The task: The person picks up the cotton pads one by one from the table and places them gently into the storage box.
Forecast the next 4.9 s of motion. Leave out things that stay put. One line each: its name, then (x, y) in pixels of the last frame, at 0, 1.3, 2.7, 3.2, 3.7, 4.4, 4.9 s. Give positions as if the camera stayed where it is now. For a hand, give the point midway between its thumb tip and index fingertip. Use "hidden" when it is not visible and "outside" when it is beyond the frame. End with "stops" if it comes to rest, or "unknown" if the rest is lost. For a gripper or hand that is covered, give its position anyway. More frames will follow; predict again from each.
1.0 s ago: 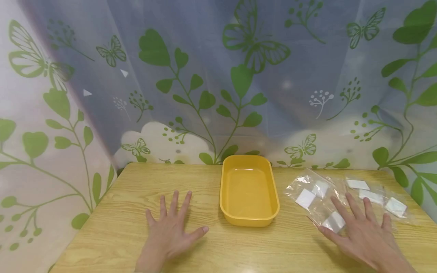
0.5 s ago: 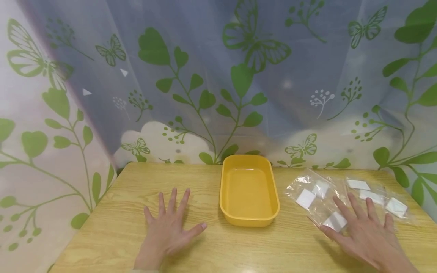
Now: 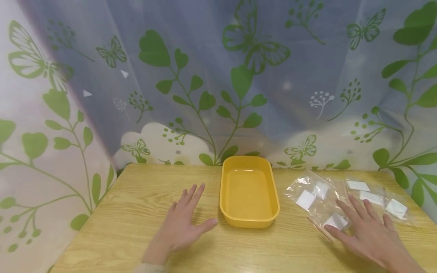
cotton pad in clear zip bag: (334, 222) (333, 220) (335, 214) (329, 202) (311, 189) (289, 184) (273, 184)
left hand: (211, 197) (228, 195) (232, 193) stops
right hand: (326, 208) (325, 215) (330, 203) (331, 192) (315, 179) (292, 173) (277, 173)

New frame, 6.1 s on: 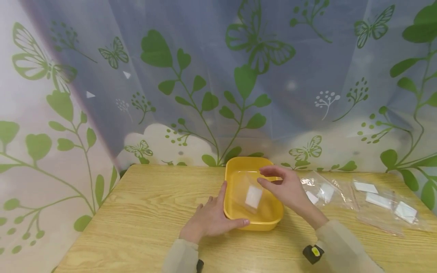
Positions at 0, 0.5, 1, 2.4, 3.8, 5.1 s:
right hand: (257, 174) (268, 173) (287, 174) (308, 185) (300, 197) (305, 191)

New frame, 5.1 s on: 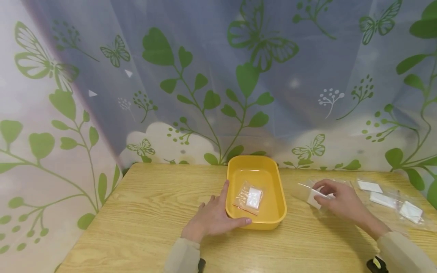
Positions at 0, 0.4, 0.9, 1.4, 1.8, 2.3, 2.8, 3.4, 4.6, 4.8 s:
cotton pad in clear zip bag: (315, 196) (315, 193) (312, 190) (305, 186) (297, 184) (279, 182) (262, 182) (257, 205) stops
right hand: (308, 190) (308, 186) (307, 182) (301, 179) (295, 176) (279, 174) (261, 175) (256, 181) (281, 179) (285, 183)

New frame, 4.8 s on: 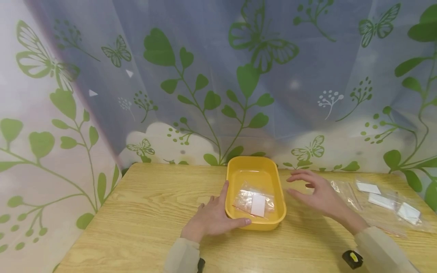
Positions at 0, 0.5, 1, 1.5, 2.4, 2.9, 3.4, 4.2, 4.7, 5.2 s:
cotton pad in clear zip bag: (341, 192) (341, 192) (341, 192) (341, 192) (341, 192) (341, 192) (323, 191) (326, 192) (328, 191) (324, 189)
right hand: (284, 183) (290, 189) (304, 189) (315, 189) (321, 187) (318, 188) (320, 191) (320, 192) (319, 192) (317, 190)

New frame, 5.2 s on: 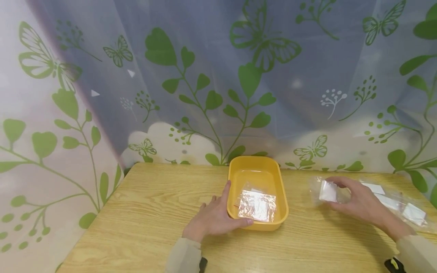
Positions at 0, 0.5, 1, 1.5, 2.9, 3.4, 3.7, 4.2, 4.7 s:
cotton pad in clear zip bag: (328, 191) (322, 189) (315, 188) (305, 188) (264, 174) (257, 172) (255, 173) (251, 184) (251, 184)
right hand: (320, 190) (315, 193) (309, 191) (301, 192) (262, 178) (256, 176) (253, 175) (254, 175) (262, 175)

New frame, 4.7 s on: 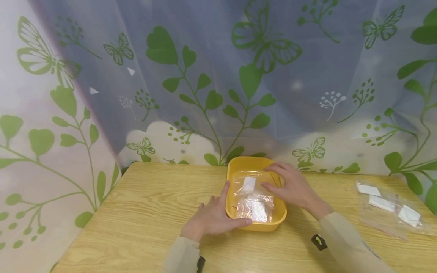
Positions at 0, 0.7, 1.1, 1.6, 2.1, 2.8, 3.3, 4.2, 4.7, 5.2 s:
right hand: (261, 176) (282, 177) (291, 177) (303, 182) (315, 186) (332, 188) (348, 190) (383, 195) (391, 200) (390, 209)

